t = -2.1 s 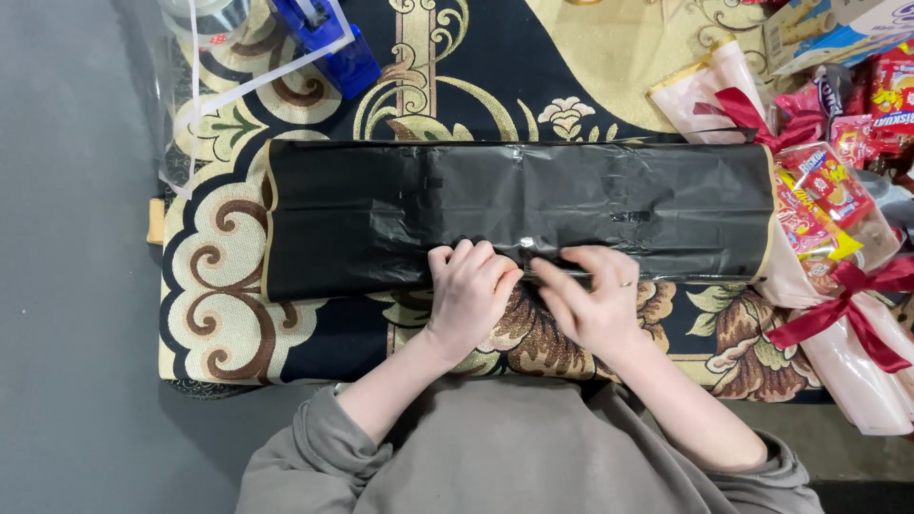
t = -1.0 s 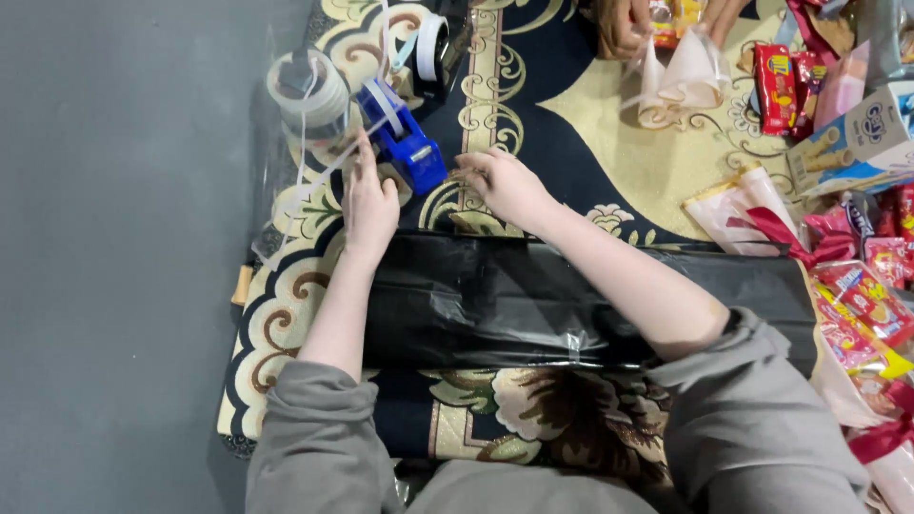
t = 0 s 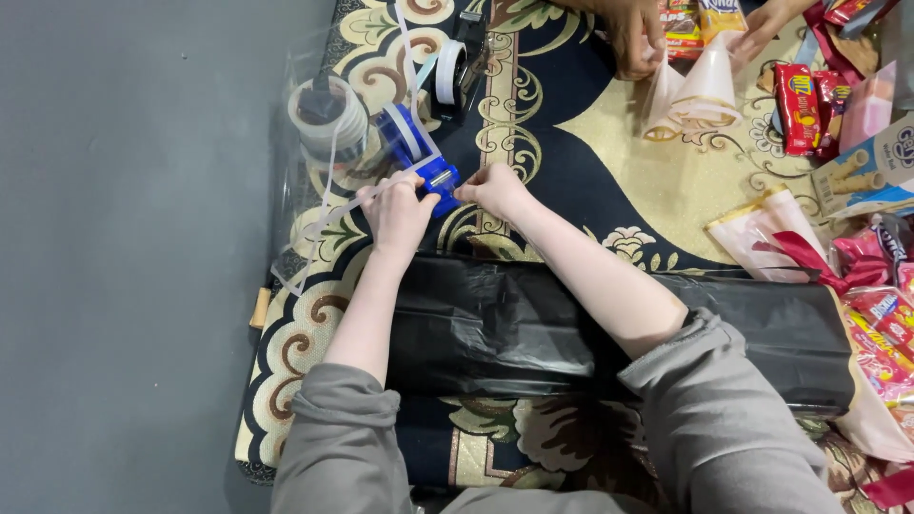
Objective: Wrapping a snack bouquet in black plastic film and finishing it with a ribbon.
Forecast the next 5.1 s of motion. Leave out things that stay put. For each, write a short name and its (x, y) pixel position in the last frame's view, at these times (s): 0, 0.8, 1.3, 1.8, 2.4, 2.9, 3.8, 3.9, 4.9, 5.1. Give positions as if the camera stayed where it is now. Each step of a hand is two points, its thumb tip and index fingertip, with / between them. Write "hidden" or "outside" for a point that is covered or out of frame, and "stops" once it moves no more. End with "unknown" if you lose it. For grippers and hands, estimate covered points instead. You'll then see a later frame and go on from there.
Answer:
black plastic wrapping film with gold trim: (593, 333) (588, 318) (588, 316) (588, 314) (589, 314) (588, 315) (591, 327) stops
piece of clear tape: (456, 190) (517, 237) (507, 253) (505, 256) (508, 264) (501, 267) hidden hidden hidden (505, 257)
piece of clear tape: hidden hidden hidden hidden hidden hidden hidden hidden (455, 191) (498, 178)
left hand: (436, 196)/(423, 184) (482, 256)/(485, 254) (493, 265)/(493, 251) (494, 266)/(495, 246) (501, 276)/(503, 248) (493, 265)/(497, 251) (434, 193)/(423, 173) (434, 193)/(424, 175) (432, 188)/(418, 169) (434, 191)/(420, 177)
right hand: (456, 196)/(462, 195) (546, 232)/(525, 232) (539, 251)/(514, 246) (540, 255)/(512, 254) (552, 262)/(517, 269) (535, 306)/(508, 279) (431, 157)/(437, 157) (435, 166)/(444, 166) (461, 201)/(462, 195) (504, 174)/(495, 166)

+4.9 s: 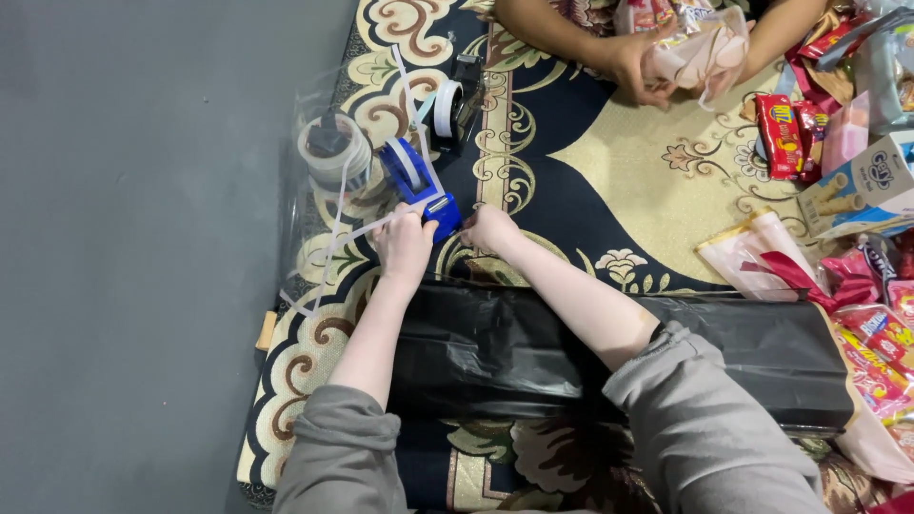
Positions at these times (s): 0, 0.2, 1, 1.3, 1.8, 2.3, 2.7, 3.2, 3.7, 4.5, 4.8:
black plastic wrapping film with gold trim: (593, 356) (593, 356) (598, 347) (602, 350) (604, 349) (605, 348) (606, 348) (609, 349) stops
piece of clear tape: (460, 228) (500, 216) (726, 288) (705, 291) (688, 292) (684, 296) (682, 298) (681, 298) (683, 295) (684, 298) (674, 299)
left hand: (437, 226)/(424, 209) (439, 230)/(427, 216) (647, 321)/(662, 288) (662, 330)/(682, 292) (662, 328)/(680, 291) (664, 328)/(683, 291) (662, 329)/(682, 291) (664, 329)/(675, 289) (663, 333)/(675, 290) (658, 333)/(659, 283) (643, 326)/(645, 286)
right hand: (465, 238)/(466, 232) (505, 213)/(497, 205) (744, 289)/(743, 280) (725, 293)/(722, 284) (698, 294)/(708, 277) (686, 304)/(700, 265) (687, 306)/(696, 278) (694, 316)/(686, 296) (691, 310)/(696, 294) (701, 308)/(702, 301) (684, 312)/(684, 299)

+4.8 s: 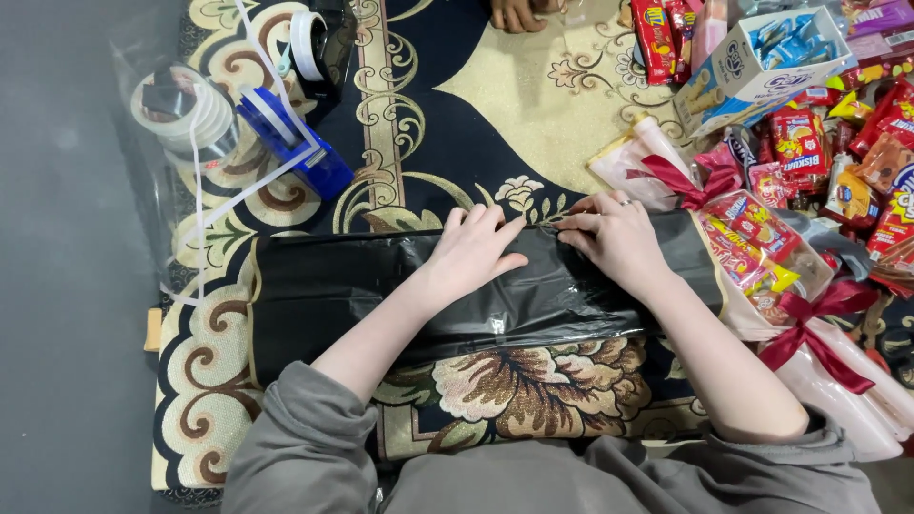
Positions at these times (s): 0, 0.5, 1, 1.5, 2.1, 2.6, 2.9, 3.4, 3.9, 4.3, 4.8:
black plastic wrapping film with gold trim: (488, 288) (464, 284) (464, 284) (464, 284) (464, 284) (464, 284) (464, 284) (480, 276) (481, 279) (472, 283) (473, 285)
piece of clear tape: hidden hidden hidden hidden (336, 182) (431, 156) (618, 253) (601, 304) (576, 312) (566, 321) (572, 330)
left hand: (525, 258)/(522, 218) (304, 181)/(283, 144) (328, 187)/(307, 171) (328, 187)/(306, 170) (324, 187)/(303, 171) (310, 190)/(288, 176) (389, 220)/(388, 217) (555, 325)/(561, 308) (524, 320)/(527, 306) (533, 333)/(531, 317) (544, 328)/(542, 322)
right hand: (562, 238)/(561, 225) (434, 192)/(430, 186) (316, 159)/(322, 153) (313, 156)/(324, 155) (343, 185)/(343, 184) (438, 156)/(436, 147) (627, 243)/(627, 238) (613, 304)/(618, 291) (584, 317)/(582, 301) (577, 326)/(570, 315) (583, 327)/(581, 320)

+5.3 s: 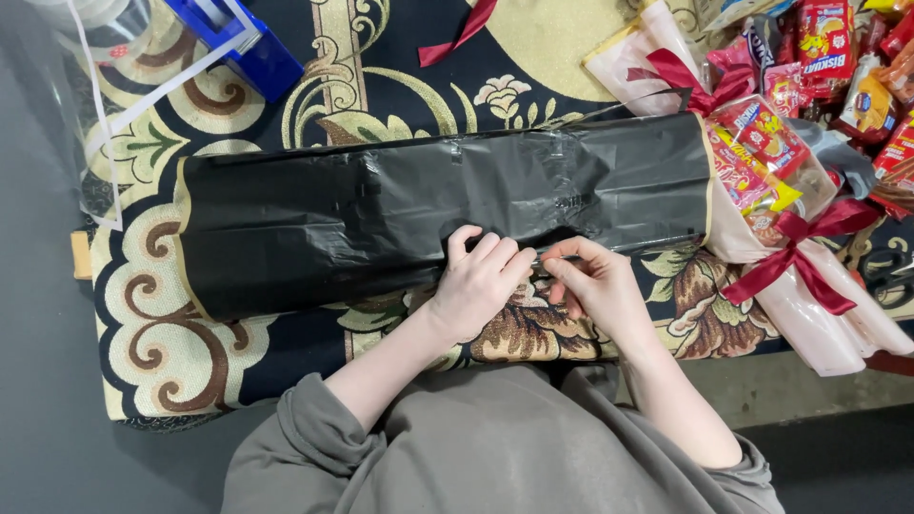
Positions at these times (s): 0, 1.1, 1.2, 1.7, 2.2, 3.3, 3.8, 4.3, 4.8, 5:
black plastic wrapping film with gold trim: (451, 210) (455, 210) (454, 210) (448, 216) (454, 228) (463, 234) (462, 233) (446, 227) (454, 219) (442, 216)
left hand: (536, 261)/(530, 250) (535, 268)/(525, 260) (534, 266)/(526, 260) (451, 286)/(449, 264) (445, 292)/(453, 276) (384, 187)/(385, 169) (378, 197)/(375, 171) (410, 268)/(416, 190) (398, 301)/(392, 283) (377, 299)/(379, 286)
right hand: (552, 263)/(548, 260) (545, 269)/(539, 262) (543, 266)/(542, 258) (477, 156)/(464, 135) (448, 164)/(442, 160) (456, 177)/(455, 158) (463, 177)/(459, 161) (467, 267)/(461, 244) (436, 289)/(439, 284) (437, 287)/(428, 278)

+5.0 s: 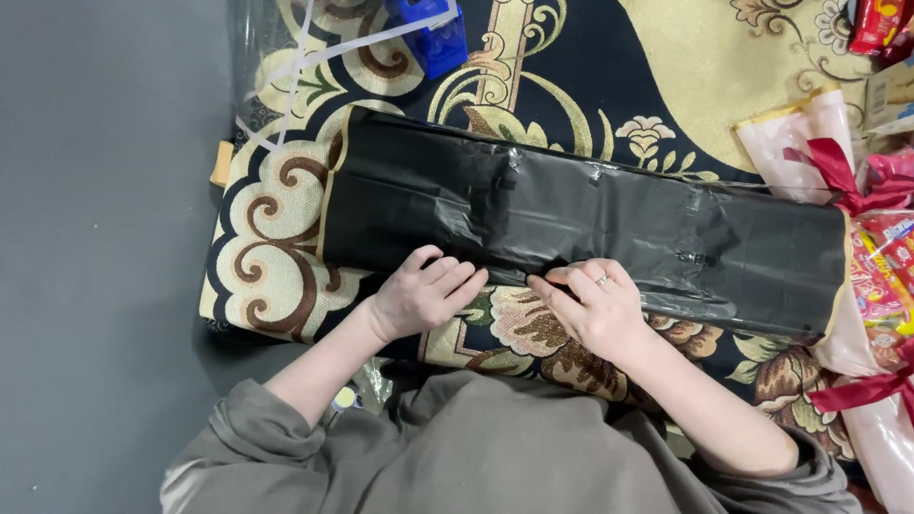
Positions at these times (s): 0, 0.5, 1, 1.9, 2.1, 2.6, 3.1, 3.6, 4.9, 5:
left hand: (480, 282)/(484, 271) (462, 267)/(466, 257) (447, 272)/(457, 261) (467, 275)/(472, 272) (481, 281)/(477, 273) (466, 290)/(468, 281) (481, 279)/(482, 278) (492, 279)/(497, 273) (499, 255)/(488, 262) (496, 259)/(483, 263)
right hand: (540, 290)/(532, 279) (541, 283)/(546, 272) (549, 275)/(554, 271) (517, 274)/(519, 265) (520, 273)/(521, 267) (525, 276)/(524, 270) (518, 276)/(523, 271) (520, 275)/(528, 270) (518, 249)/(520, 245) (520, 159)/(521, 160)

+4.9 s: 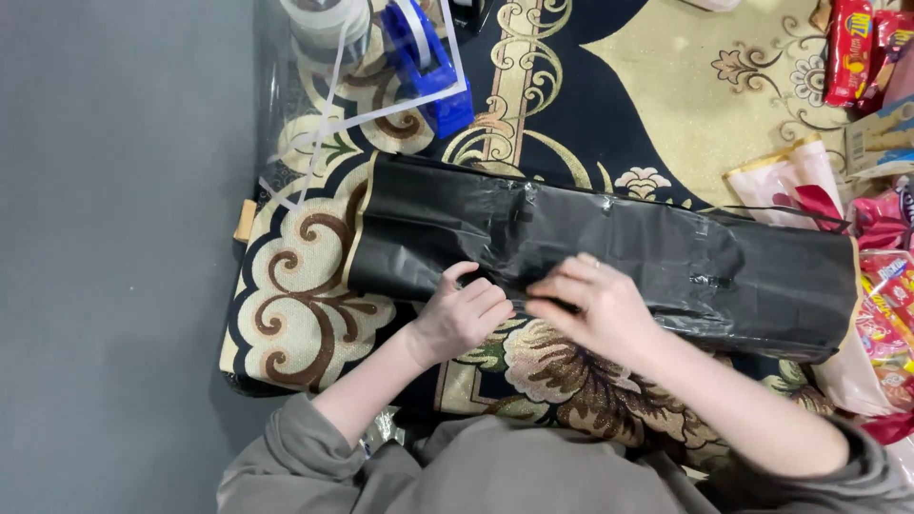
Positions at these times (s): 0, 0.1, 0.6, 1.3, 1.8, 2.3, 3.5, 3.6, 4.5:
black plastic wrapping film with gold trim: (601, 261) (602, 267) (628, 276) (631, 283) (627, 277) (617, 274) (594, 260) stops
piece of clear tape: hidden hidden hidden hidden (473, 117) (479, 120) (509, 301) stops
right hand: (534, 297)/(536, 294) (533, 215)/(534, 215) (473, 93)/(465, 96) (457, 89)/(471, 95) (481, 121)/(484, 122) (485, 122)/(487, 122) (519, 309)/(516, 304) (519, 310)/(519, 298) (526, 305)/(529, 288)

